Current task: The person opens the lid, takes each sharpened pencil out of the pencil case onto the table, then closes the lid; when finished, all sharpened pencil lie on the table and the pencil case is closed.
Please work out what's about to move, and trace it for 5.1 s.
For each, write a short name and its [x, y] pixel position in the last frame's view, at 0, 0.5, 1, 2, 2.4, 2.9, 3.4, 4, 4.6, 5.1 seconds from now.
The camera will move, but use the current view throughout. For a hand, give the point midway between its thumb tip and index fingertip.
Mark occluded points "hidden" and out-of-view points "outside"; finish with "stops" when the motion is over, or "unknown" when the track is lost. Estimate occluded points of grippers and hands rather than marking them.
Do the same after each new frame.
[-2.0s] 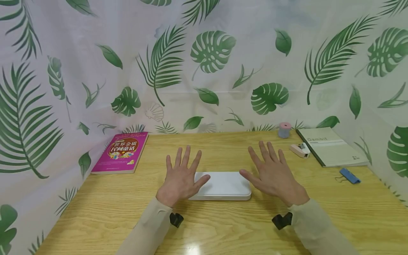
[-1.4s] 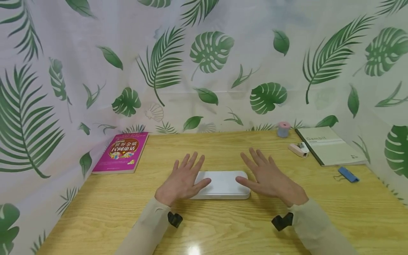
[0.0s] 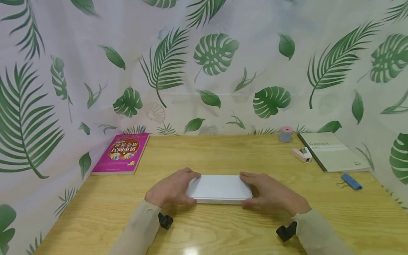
left hand: [206, 183] [205, 183] [203, 181] [200, 173] [197, 171] [198, 176] [201, 181] stops
right hand: [243, 185] [243, 182] [246, 177] [249, 160] [247, 155] [247, 153] [246, 153] [245, 157] stops

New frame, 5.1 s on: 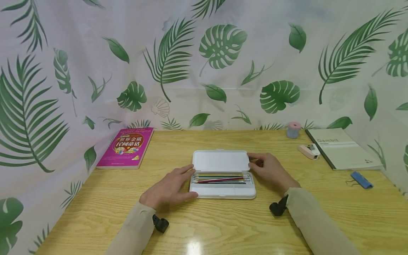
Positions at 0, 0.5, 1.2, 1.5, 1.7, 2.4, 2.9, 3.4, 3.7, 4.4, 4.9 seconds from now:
green pencil: hidden hidden hidden hidden hidden hidden hidden hidden [224, 182] [261, 177] [310, 174]
right hand: [250, 157] [251, 156] [252, 160] [249, 171] [246, 175] [247, 176] [248, 178] [249, 179] [249, 178] [281, 176] [323, 176]

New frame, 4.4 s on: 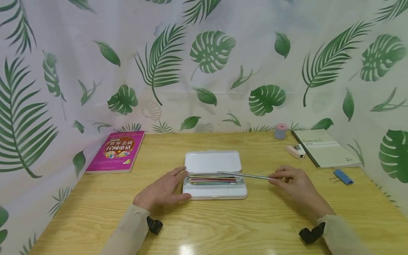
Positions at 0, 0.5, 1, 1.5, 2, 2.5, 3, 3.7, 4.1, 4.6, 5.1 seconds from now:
green pencil: [251, 176] [296, 173] [298, 175] [297, 175] [293, 173] stops
right hand: [269, 175] [308, 174] [310, 178] [310, 178] [300, 171] [268, 170] [251, 168] [238, 174] [236, 177] stops

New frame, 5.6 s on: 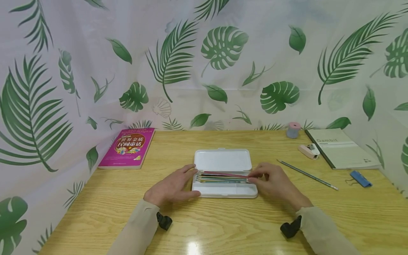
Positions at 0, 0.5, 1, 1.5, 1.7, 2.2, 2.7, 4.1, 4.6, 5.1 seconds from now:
red pencil: [229, 175] [240, 173] [262, 170] [289, 175] [295, 175] [303, 178] [304, 178] [300, 178] stops
right hand: [251, 174] [262, 173] [282, 173] [302, 178] [309, 179] [320, 182] [318, 186] [286, 175] [267, 171] [248, 171]

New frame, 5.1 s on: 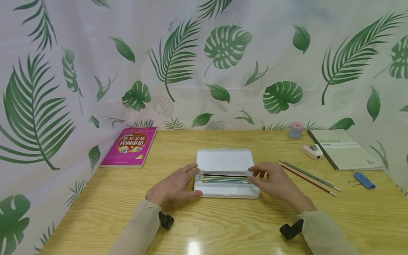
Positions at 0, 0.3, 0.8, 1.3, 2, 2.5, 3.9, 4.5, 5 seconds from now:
light blue pencil: hidden hidden hidden hidden hidden hidden [227, 177] [256, 174] [296, 179]
right hand: [251, 171] [246, 175] [246, 176] [246, 177] [247, 179] [248, 180] [252, 177] [271, 174] [301, 179]

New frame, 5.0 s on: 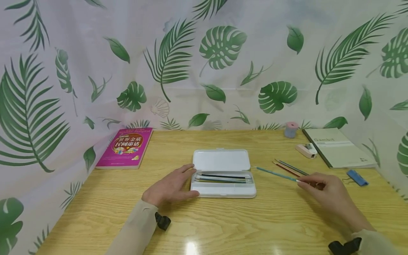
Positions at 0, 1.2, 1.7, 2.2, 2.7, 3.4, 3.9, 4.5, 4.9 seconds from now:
light blue pencil: [285, 176] [301, 182] [307, 183] stops
right hand: [296, 177] [315, 189] [305, 181] [268, 175] [246, 177] [245, 175] [245, 177] stops

